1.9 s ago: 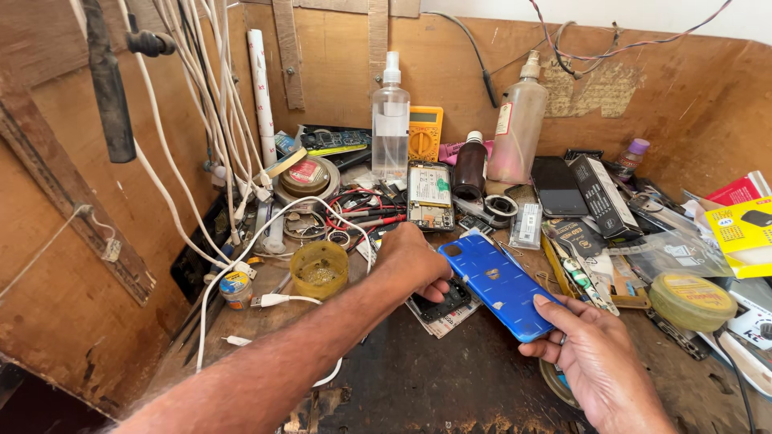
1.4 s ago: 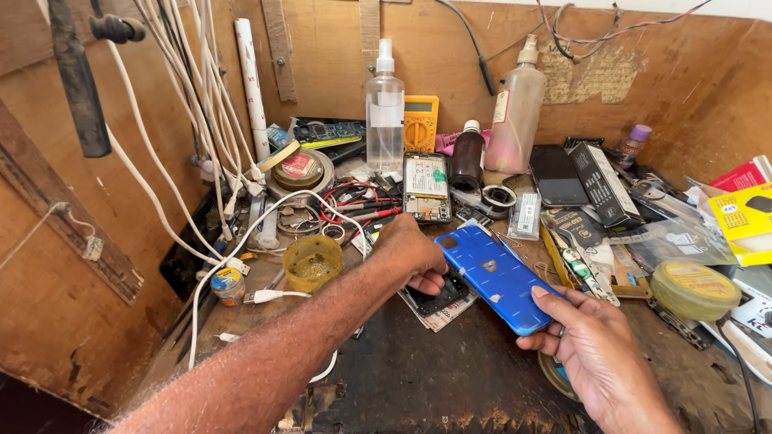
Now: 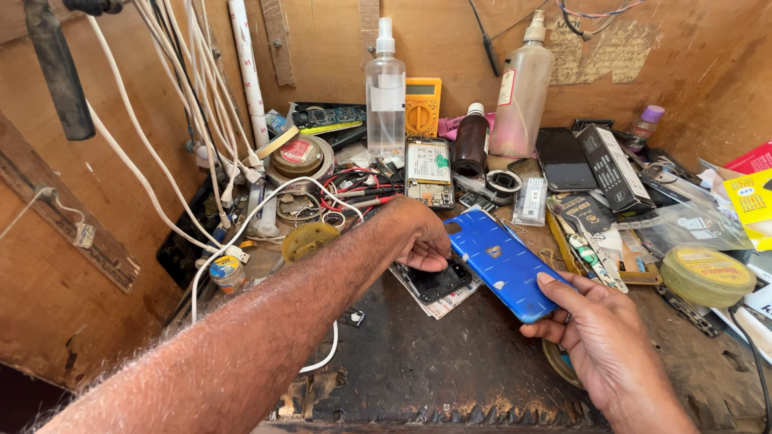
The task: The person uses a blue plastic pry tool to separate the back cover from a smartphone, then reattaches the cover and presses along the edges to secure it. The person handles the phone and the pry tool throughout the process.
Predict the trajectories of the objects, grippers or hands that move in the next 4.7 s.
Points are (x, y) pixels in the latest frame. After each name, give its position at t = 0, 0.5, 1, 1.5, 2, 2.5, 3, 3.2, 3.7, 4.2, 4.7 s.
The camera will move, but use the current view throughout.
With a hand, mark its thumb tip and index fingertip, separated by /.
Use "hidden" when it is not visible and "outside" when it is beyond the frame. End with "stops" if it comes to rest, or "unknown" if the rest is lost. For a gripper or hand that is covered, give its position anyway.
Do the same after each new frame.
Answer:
blue phone back cover: (503, 265) (503, 267) (504, 266) (504, 264) (502, 263) (488, 265) (459, 263) (442, 264) (438, 254) (423, 245) (431, 252)
left hand: (448, 253)/(443, 250) (448, 253)/(442, 247) (448, 254)/(444, 251) (450, 254)/(444, 251) (433, 250)/(430, 254) (465, 251)/(435, 265) (495, 280)/(445, 270) (470, 277)/(429, 272) (457, 275)/(416, 266) (402, 272)/(399, 216) (394, 268)/(435, 214)
right hand: (548, 278)/(537, 281) (546, 279)/(534, 282) (547, 278)/(535, 281) (544, 278)/(533, 282) (546, 277)/(536, 278) (512, 291)/(510, 281) (455, 300)/(464, 287) (431, 305)/(445, 290) (421, 303)/(438, 284) (502, 307)/(510, 291) (519, 286)/(528, 269)

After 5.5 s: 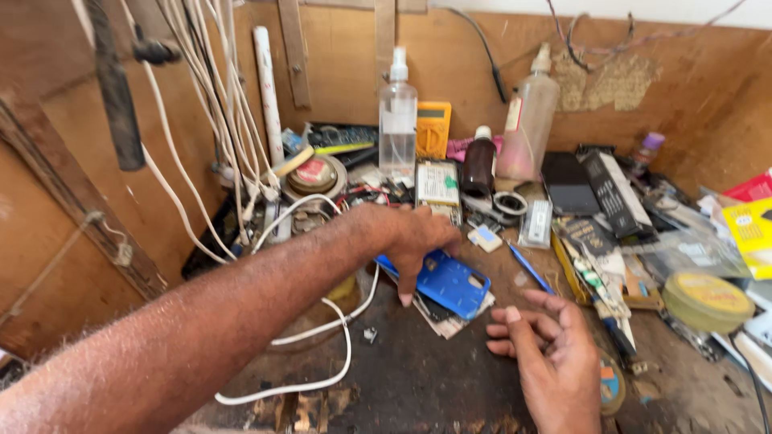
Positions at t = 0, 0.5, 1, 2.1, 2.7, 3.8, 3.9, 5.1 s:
blue phone back cover: (437, 278) (433, 273) (434, 278) (421, 286) (452, 269) (463, 235) (460, 239) (469, 219)
black smartphone body: (428, 305) (428, 305) (428, 305) (415, 323) (470, 308) (462, 241) (459, 245) (455, 223)
left hand: (399, 299)/(451, 249) (405, 302)/(451, 251) (405, 307)/(451, 251) (416, 293)/(428, 279) (459, 277)/(463, 271) (465, 208)/(458, 212) (462, 216)/(454, 221) (419, 205)/(460, 196)
right hand: (514, 310)/(526, 293) (513, 312)/(525, 295) (511, 316)/(524, 299) (514, 322)/(531, 305) (525, 324)/(539, 308) (454, 261)/(505, 236) (452, 267)/(501, 243) (468, 243)/(492, 233)

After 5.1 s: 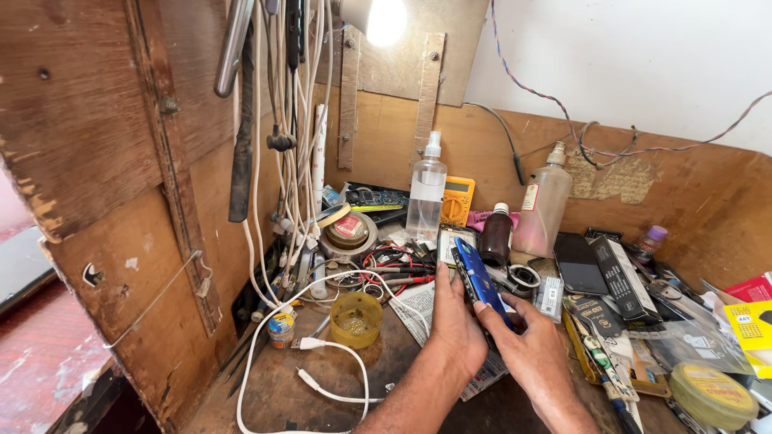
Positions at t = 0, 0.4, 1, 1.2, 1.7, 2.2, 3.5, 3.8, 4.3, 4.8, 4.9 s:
blue phone back cover: (482, 285) (484, 283) (485, 280) (482, 283) (482, 290) (480, 291) (485, 288) (495, 292) (516, 293) stops
black smartphone body: (470, 287) (474, 295) (477, 294) (471, 289) (473, 296) (473, 297) (479, 290) (489, 294) (499, 305) stops
left hand: (437, 266)/(475, 262) (439, 266)/(472, 261) (442, 267)/(473, 261) (443, 266)/(478, 262) (445, 270)/(478, 267) (447, 272)/(480, 271) (495, 291)/(470, 262) (508, 293)/(468, 266) (463, 270)/(457, 249) (462, 274)/(464, 262) (461, 272)/(464, 259)
right hand: (482, 308)/(504, 301) (496, 308)/(496, 299) (497, 309)/(498, 299) (487, 312)/(498, 293) (483, 319)/(500, 298) (481, 320)/(496, 304) (490, 328)/(497, 302) (498, 324)/(505, 311) (513, 325)/(510, 316) stops

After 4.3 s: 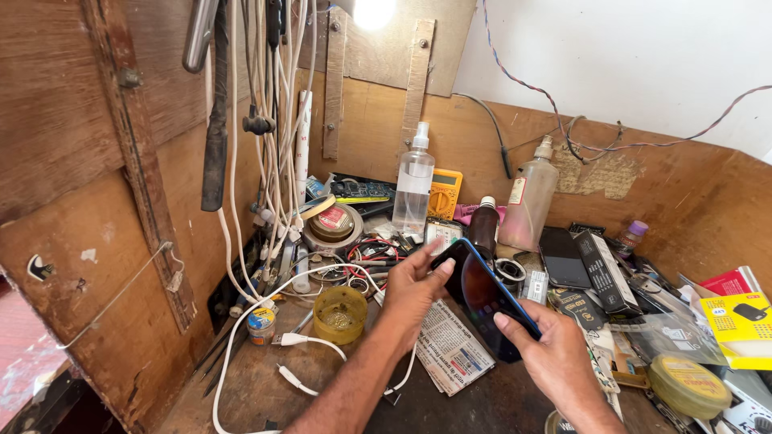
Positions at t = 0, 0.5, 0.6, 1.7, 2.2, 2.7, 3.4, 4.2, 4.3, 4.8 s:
blue phone back cover: (502, 287) (504, 289) (505, 288) (481, 289) (493, 295) stops
black smartphone body: (485, 299) (486, 303) (487, 302) (466, 305) (481, 315) stops
left hand: (450, 264)/(444, 243) (448, 268)/(450, 255) (447, 266)/(450, 253) (447, 265)/(455, 262) (447, 264)/(456, 257) stops
right hand: (498, 319)/(495, 310) (501, 320)/(496, 311) (502, 320)/(497, 310) (466, 295)/(468, 283) (485, 311)/(498, 281) (496, 314)/(495, 293) (509, 306)/(506, 287) (501, 314)/(498, 296) (514, 308)/(509, 285) (506, 315)/(500, 296)

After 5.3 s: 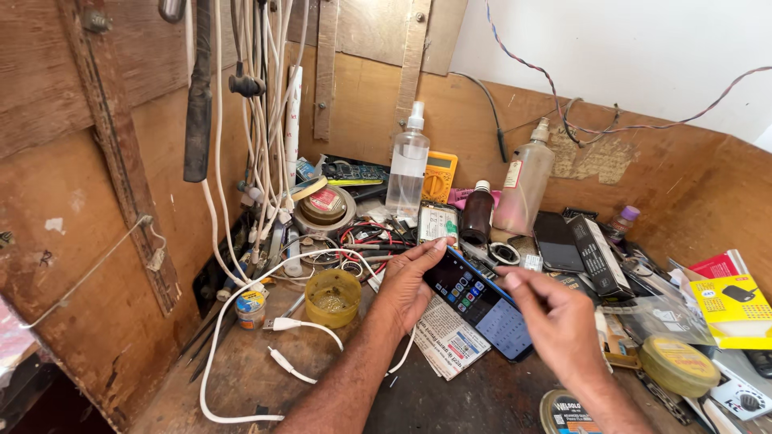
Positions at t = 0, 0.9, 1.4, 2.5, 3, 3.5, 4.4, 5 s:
blue phone back cover: (487, 281) (490, 281) (509, 251) (535, 306) (455, 316) (459, 320) (464, 322) (465, 324)
black smartphone body: (479, 304) (482, 304) (501, 295) (502, 298) (450, 319) (454, 322) (460, 323) (462, 325)
left hand: (441, 245)/(451, 241) (445, 246)/(457, 244) (464, 258)/(464, 248) (476, 246)/(476, 233) (439, 245)/(450, 240) (436, 248)/(451, 245) stops
right hand: (511, 281)/(503, 270) (480, 294)/(488, 290) (505, 268)/(503, 259) (498, 254)/(501, 257) (471, 261)/(460, 257) (451, 268)/(448, 272) (453, 261)/(456, 268) (456, 263)/(452, 271)

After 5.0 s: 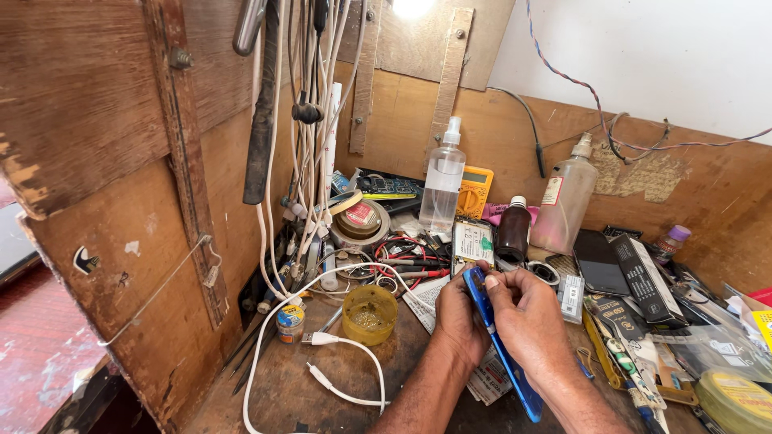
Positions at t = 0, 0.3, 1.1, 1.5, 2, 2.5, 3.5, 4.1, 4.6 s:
blue phone back cover: (499, 345) (495, 345) (475, 299) (516, 298) (514, 299) (511, 300) (505, 292) (509, 287) (521, 299)
black smartphone body: (496, 346) (490, 347) (470, 301) (505, 304) (496, 299) (493, 299) (490, 299) (494, 300) (502, 302)
left hand: (473, 268)/(485, 267) (471, 266)/(486, 267) (461, 269)/(473, 266) (471, 261)/(484, 260) (499, 260)/(472, 250) (496, 262)/(463, 246) (481, 253)/(461, 240) (483, 253)/(464, 241) (517, 286)/(462, 245)
right hand: (491, 281)/(486, 289) (494, 275)/(491, 282) (486, 329)/(507, 303) (517, 323)/(522, 315) (566, 330)/(546, 315) (546, 359)/(538, 330) (531, 338)/(529, 318) (516, 305)/(518, 294) (529, 300)/(525, 291)

